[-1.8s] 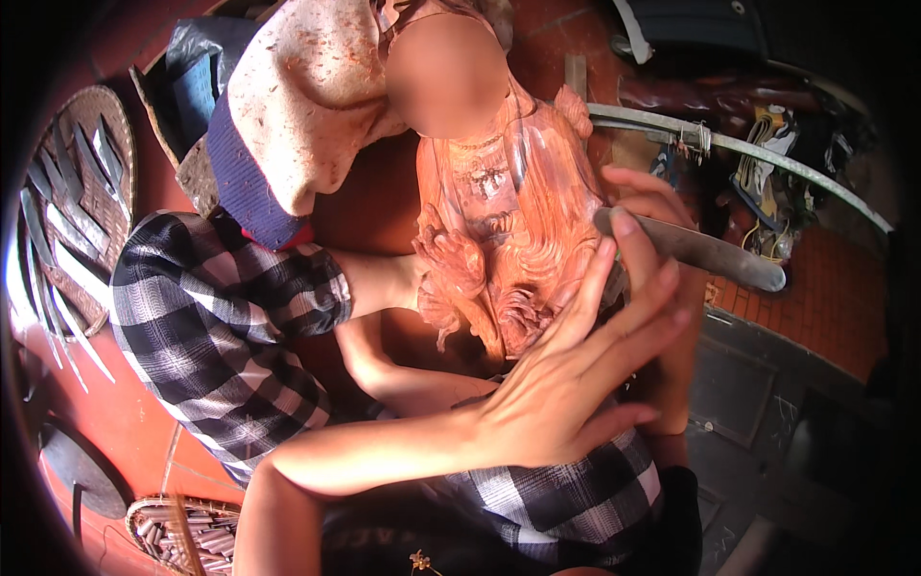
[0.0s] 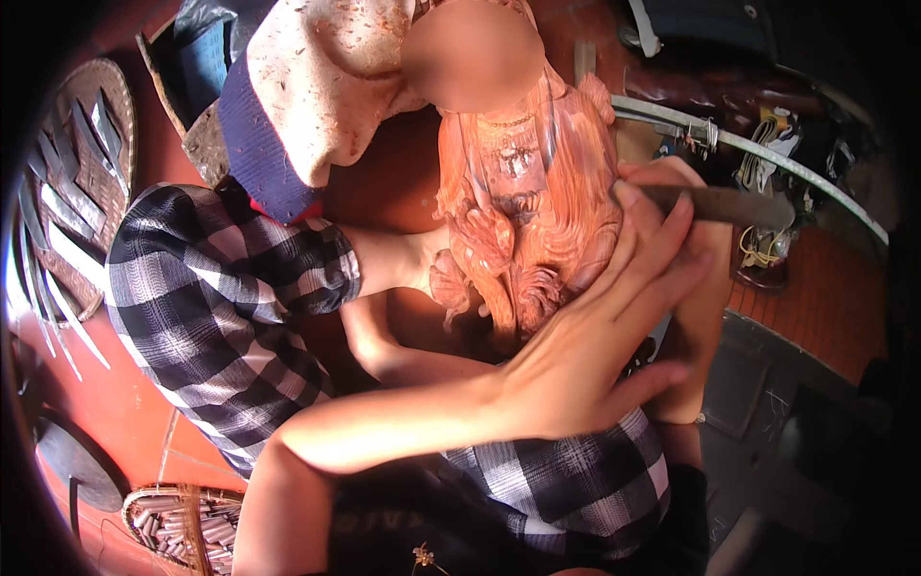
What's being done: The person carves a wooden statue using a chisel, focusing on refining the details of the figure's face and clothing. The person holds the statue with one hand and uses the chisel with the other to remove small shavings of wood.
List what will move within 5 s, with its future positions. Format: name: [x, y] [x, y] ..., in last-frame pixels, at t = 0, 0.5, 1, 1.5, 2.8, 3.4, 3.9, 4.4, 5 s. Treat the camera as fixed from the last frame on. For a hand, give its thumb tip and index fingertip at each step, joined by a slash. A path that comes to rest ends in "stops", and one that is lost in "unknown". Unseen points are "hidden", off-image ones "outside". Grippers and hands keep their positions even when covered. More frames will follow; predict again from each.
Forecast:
flat dark metal chisel: [705, 204] [708, 197] [759, 221] [694, 186] [690, 186] [690, 136] [743, 114] [644, 88] [616, 99]
left hand: [664, 364]/[704, 244] [662, 363]/[700, 246] [638, 422]/[694, 315] [652, 374]/[702, 261] unknown
right hand: [621, 191]/[633, 187] [621, 184]/[632, 177] [703, 186]/[699, 171] [627, 180]/[623, 160] [623, 187]/[625, 174] [628, 155]/[633, 154] [688, 111]/[672, 107] outside/[587, 38] outside/[559, 46]

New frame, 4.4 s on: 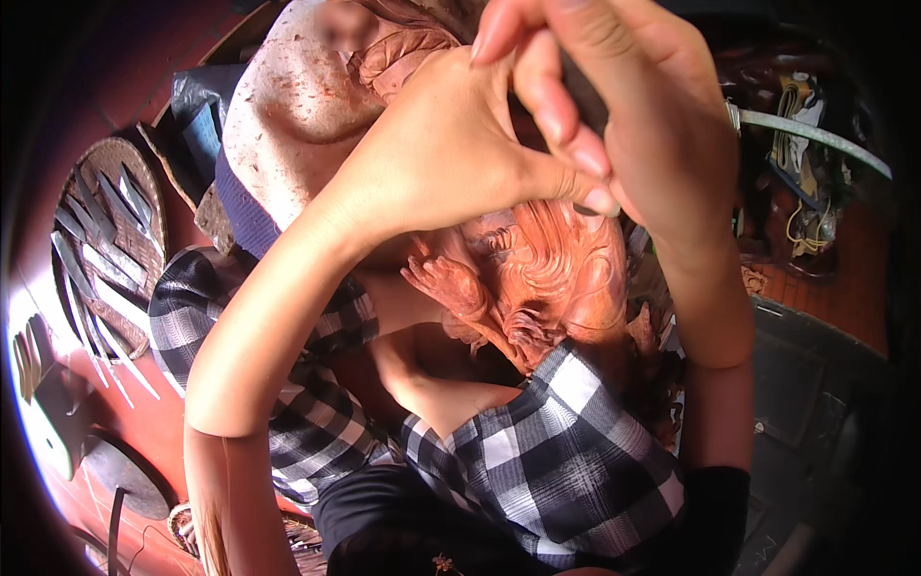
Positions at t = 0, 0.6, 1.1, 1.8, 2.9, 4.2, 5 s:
flat dark metal chisel: [583, 98] [563, 119] [559, 99] [590, 86] [569, 87] [581, 72] [556, 107]
left hand: [601, 194]/[581, 156] [589, 188]/[552, 159] [572, 187]/[537, 146] [569, 178]/[525, 119] [553, 170]/[510, 98] [564, 165]/[528, 96] [569, 191]/[525, 142]
right hand: outside/[484, 68] outside/[473, 81] outside/[483, 58] outside/[535, 11] outside/[528, 25] outside/[539, 9] outside/[465, 98]

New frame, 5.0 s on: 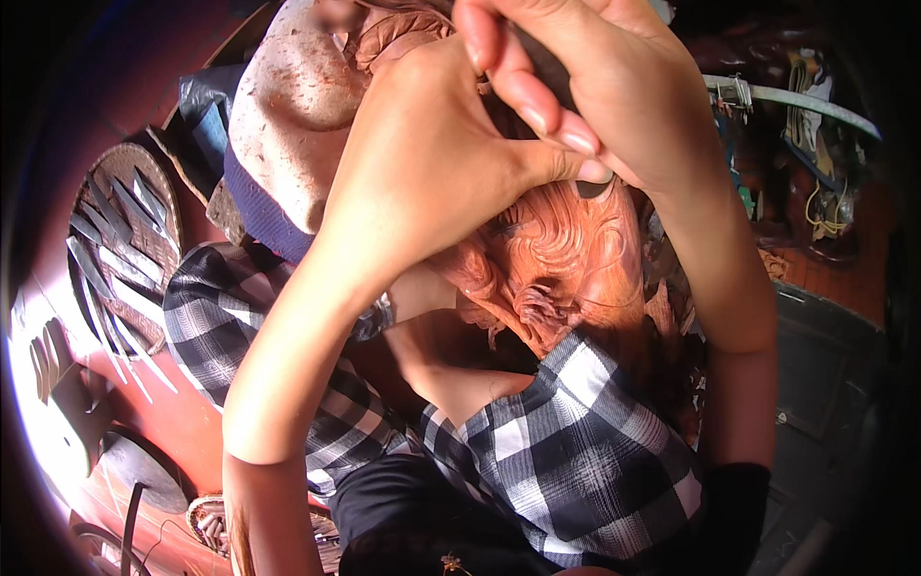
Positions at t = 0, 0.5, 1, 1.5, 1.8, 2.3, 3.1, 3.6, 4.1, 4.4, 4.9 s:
flat dark metal chisel: [553, 75] [543, 86] [539, 93] [579, 63] [585, 69] [570, 76] [567, 121] [557, 79] [551, 63] [549, 52] [544, 64]
left hand: [576, 163]/[528, 115] [573, 171]/[537, 147] [585, 180]/[520, 127] [588, 147]/[529, 99] [564, 130]/[517, 90] [568, 132]/[523, 72] [561, 124]/[511, 77] [562, 127]/[513, 98] [566, 149]/[513, 103] [591, 149]/[522, 72] [568, 161]/[529, 111]
right hand: outside/[458, 70] outside/[466, 79] outside/[417, 86] outside/[512, 25] outside/[529, 41] outside/[511, 40] outside/[494, 33] outside/[504, 54] outside/[492, 46] outside/[489, 30] outside/[476, 30]

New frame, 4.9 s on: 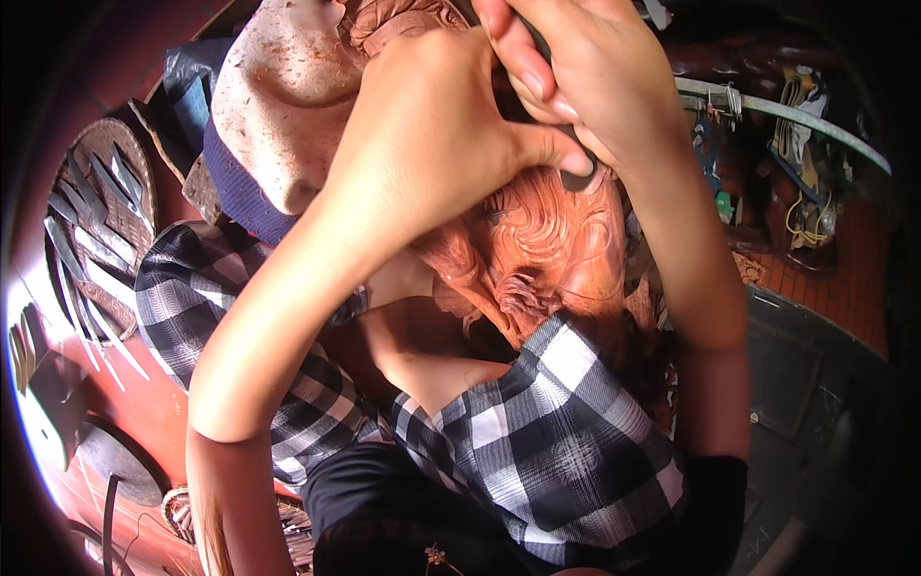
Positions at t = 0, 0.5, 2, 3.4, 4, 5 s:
flat dark metal chisel: [541, 50] [540, 50] [571, 40] outside outside [529, 47]
left hand: [555, 149]/[520, 98] [572, 127]/[521, 64] [573, 146]/[527, 94] [566, 109]/[531, 59] [573, 90]/[550, 30] [553, 137]/[521, 105]
right hand: outside/[475, 11] outside/[470, 11] outside/[495, 11] outside outside outside/[448, 22]

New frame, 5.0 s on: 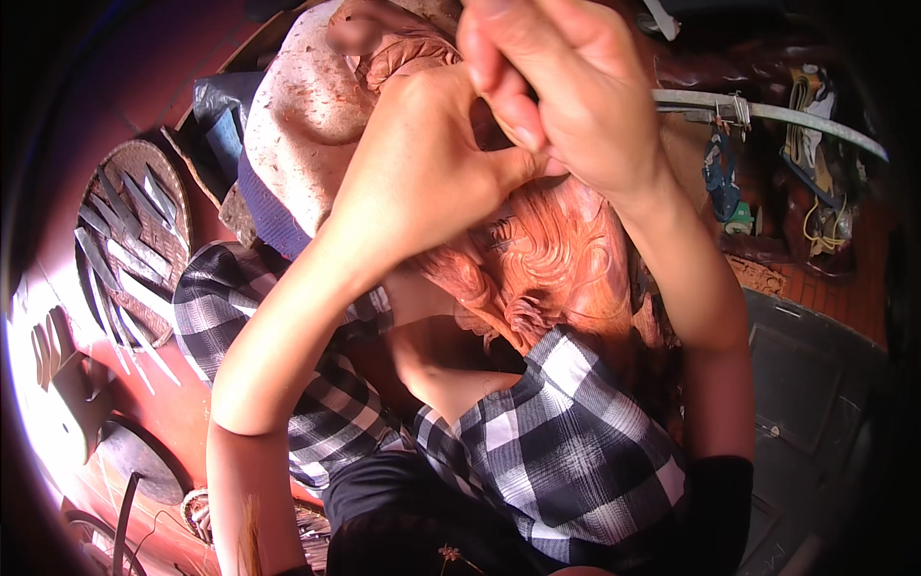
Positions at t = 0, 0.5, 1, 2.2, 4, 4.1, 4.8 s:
flat dark metal chisel: [530, 92] [526, 78] [509, 81] [533, 102] [717, 158] [704, 159] [666, 143]
left hand: [558, 171]/[528, 143] [550, 175]/[510, 127] [539, 167]/[501, 123] [552, 177]/[506, 126] [666, 467]/[714, 398] [674, 453]/[727, 381] [727, 313]/[735, 174]
right hand: outside/[456, 74] outside/[483, 69] outside/[464, 62] outside/[475, 67] [733, 162]/[701, 145] [698, 178]/[683, 148] [605, 174]/[604, 162]

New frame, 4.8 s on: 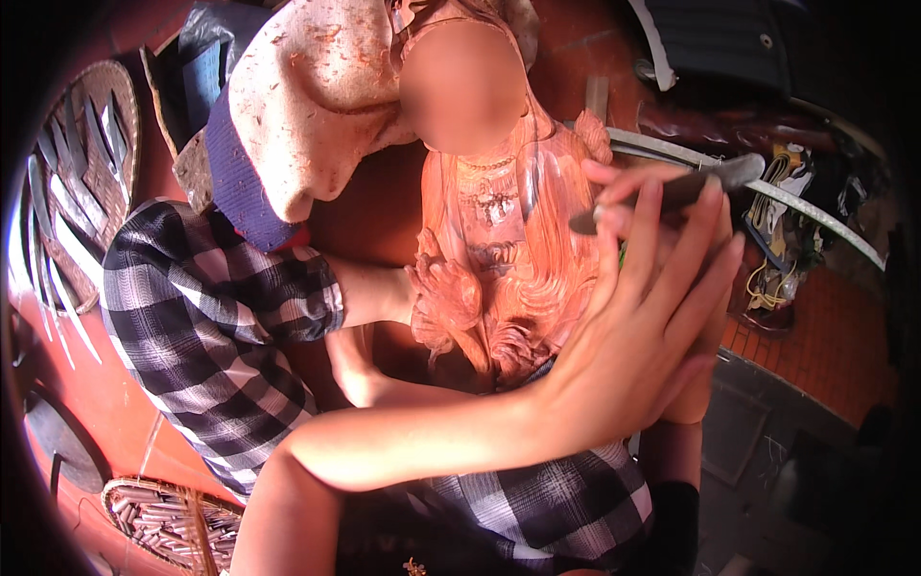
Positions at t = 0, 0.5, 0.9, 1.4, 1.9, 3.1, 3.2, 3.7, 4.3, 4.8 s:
flat dark metal chisel: [671, 194] [660, 176] [657, 182] [651, 162] [632, 146] [690, 188] [705, 206] [374, 356] [516, 344] [713, 244]
left hand: [688, 352]/[724, 234] [690, 338]/[704, 199] unknown
right hand: [605, 210]/[604, 197] [620, 177]/[604, 160] [664, 180]/[604, 165] [629, 218]/[615, 176] [587, 215]/[577, 167] [626, 217]/[634, 195] [634, 253]/[640, 225] [506, 384]/[479, 347] [516, 481]/[495, 364] [630, 260]/[630, 236]

